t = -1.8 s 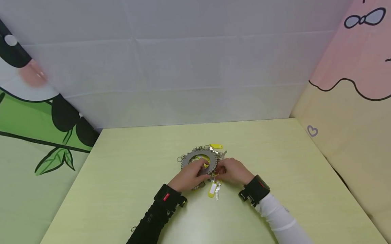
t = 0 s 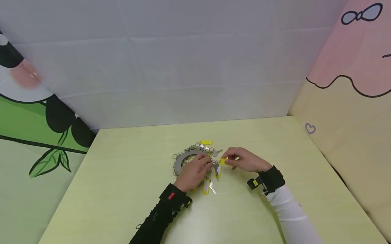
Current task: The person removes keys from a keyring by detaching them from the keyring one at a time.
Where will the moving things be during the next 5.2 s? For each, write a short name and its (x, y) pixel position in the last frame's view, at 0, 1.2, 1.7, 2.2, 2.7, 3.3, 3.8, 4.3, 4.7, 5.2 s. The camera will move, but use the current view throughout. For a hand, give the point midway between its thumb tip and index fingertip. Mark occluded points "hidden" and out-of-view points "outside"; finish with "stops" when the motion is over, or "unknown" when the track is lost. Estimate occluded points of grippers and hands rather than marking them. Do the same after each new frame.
right hand: (218, 161) (207, 162) (208, 157) (208, 157) (209, 157) (206, 156) stops

